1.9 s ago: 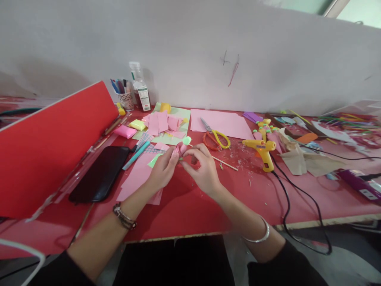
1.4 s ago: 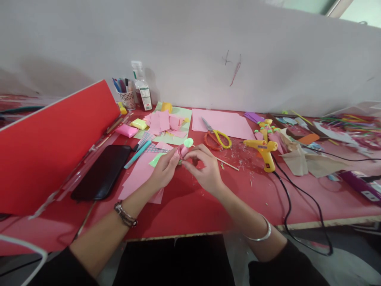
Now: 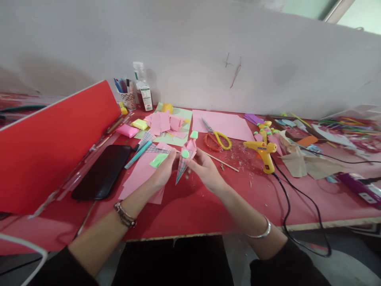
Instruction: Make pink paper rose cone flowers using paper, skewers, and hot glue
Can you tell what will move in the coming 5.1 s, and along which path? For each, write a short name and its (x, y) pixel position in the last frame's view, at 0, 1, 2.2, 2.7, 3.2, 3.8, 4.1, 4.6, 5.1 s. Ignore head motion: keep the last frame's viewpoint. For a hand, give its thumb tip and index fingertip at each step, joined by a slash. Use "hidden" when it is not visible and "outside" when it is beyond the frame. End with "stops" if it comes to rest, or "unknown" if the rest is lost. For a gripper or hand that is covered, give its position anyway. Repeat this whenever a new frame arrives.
green clay packet: (158, 160) (177, 156) (179, 158) (176, 153) (169, 152) (158, 152) stops
left hand: (177, 147)/(190, 166) (183, 158)/(184, 152) (186, 160)/(184, 160) (178, 155)/(177, 153) (178, 152)/(181, 152) (187, 157)/(182, 170) (179, 149)/(181, 159) (181, 152)/(181, 158) (178, 145)/(178, 157)
right hand: (184, 160)/(184, 153) (191, 155)/(189, 153) (186, 161)/(182, 158) (201, 147)/(200, 149) (185, 161)/(184, 161) (187, 161)/(183, 162) (196, 151)/(196, 154) (197, 149)/(196, 150) (195, 150)/(200, 154)

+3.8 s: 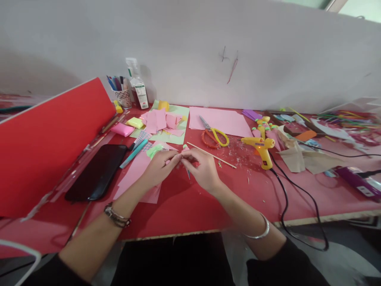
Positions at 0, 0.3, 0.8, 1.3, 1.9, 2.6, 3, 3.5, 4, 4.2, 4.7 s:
pink paper rose cone with green tip: (186, 160) (186, 160) (186, 160) (186, 160) (186, 160) (186, 160) (186, 160) (187, 161) (185, 164) (183, 160) (179, 154)
left hand: (182, 155)/(178, 168) (174, 146)/(176, 157) (176, 150)/(177, 156) (173, 142)/(173, 155) (175, 144)/(173, 155) (172, 150)/(176, 151) (170, 154)/(177, 151) (171, 148)/(175, 154) (175, 150)/(177, 153) (178, 151)/(179, 152) (184, 159)/(184, 160)
right hand: (182, 159)/(179, 160) (191, 148)/(191, 151) (192, 147)/(192, 147) (191, 147)/(196, 151) (193, 145)/(195, 150) (196, 150)/(190, 149) (184, 153)/(186, 152) (183, 159)/(187, 160) (185, 154)/(188, 156) (188, 150)/(190, 152) (194, 147)/(187, 144)

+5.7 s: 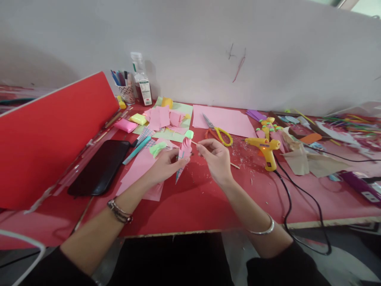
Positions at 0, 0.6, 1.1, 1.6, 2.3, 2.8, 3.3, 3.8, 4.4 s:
pink paper rose cone with green tip: (185, 153) (184, 153) (185, 153) (185, 155) (179, 150) (179, 150) (177, 149) (186, 148) (186, 148)
left hand: (188, 158)/(184, 164) (189, 157)/(184, 162) (190, 159)/(186, 163) (190, 161)/(186, 164) (184, 147)/(191, 151) (185, 149)/(192, 152) (189, 155)/(180, 161) (190, 151)/(188, 152) (191, 154)/(190, 150)
right hand: (197, 146)/(198, 146) (195, 148)/(192, 147) (192, 150)/(191, 147) (192, 150)/(190, 152) (187, 156)/(184, 149) (199, 146)/(196, 146) (198, 145)/(197, 142) (196, 148)/(195, 145) (194, 151)/(197, 145)

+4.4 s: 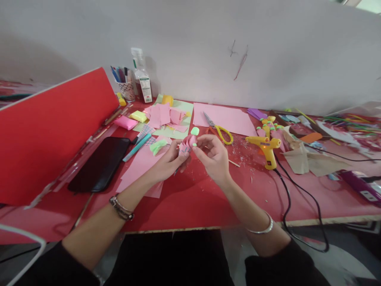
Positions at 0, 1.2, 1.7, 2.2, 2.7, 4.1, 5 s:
pink paper rose cone with green tip: (187, 145) (188, 148) (190, 159) (182, 159) (195, 143) (190, 153) (190, 153)
green clay packet: (158, 146) (158, 146) (158, 146) (158, 146) hidden (180, 150) (180, 148)
left hand: (191, 151)/(191, 148) (190, 156)/(188, 147) (188, 161)/(192, 153) (188, 162)/(189, 161) (173, 148)/(175, 138) (188, 156)/(186, 145) (185, 149)/(184, 142)
right hand: (194, 148)/(198, 143) (192, 150)/(198, 149) (178, 165)/(178, 148) (178, 165)/(176, 148) (189, 149)/(189, 154) (189, 154)/(183, 148) (199, 143)/(198, 144)

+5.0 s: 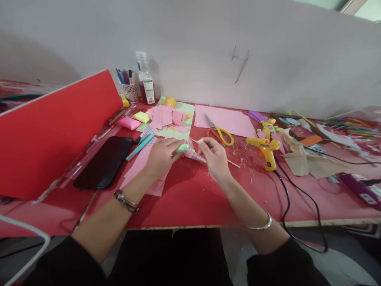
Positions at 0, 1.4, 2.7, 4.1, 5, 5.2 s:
pink paper rose cone with green tip: (192, 154) (192, 154) (192, 154) (193, 146) (194, 149) (195, 150)
green clay packet: (182, 148) (168, 143) hidden hidden hidden hidden
left hand: (186, 149)/(185, 143) (170, 145)/(169, 149) (187, 151)/(187, 141) (175, 138)/(175, 142) (178, 142)/(180, 148) (184, 145)/(186, 146)
right hand: (200, 143)/(199, 145) (200, 142)/(196, 143) (193, 147)/(195, 148) (197, 152)/(194, 152) (196, 148)/(197, 167) (198, 145)/(198, 168)

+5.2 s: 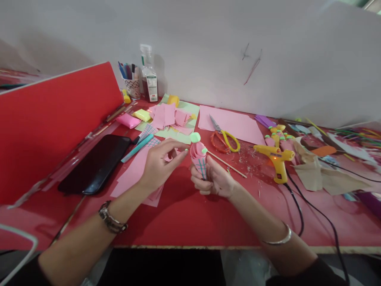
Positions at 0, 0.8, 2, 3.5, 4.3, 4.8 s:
pink paper rose cone with green tip: (199, 156) (197, 154) (195, 152) (195, 163) (196, 161) (186, 162)
left hand: (186, 151)/(188, 151) (187, 151)/(187, 149) (185, 152)/(193, 157) (199, 169)/(201, 156) (199, 170)/(200, 145) (197, 171)/(200, 142)
right hand: (202, 152)/(201, 178) (198, 151)/(198, 175) (191, 161)/(189, 159) (190, 168)/(189, 168) (188, 172)/(190, 173) (190, 175)/(191, 176)

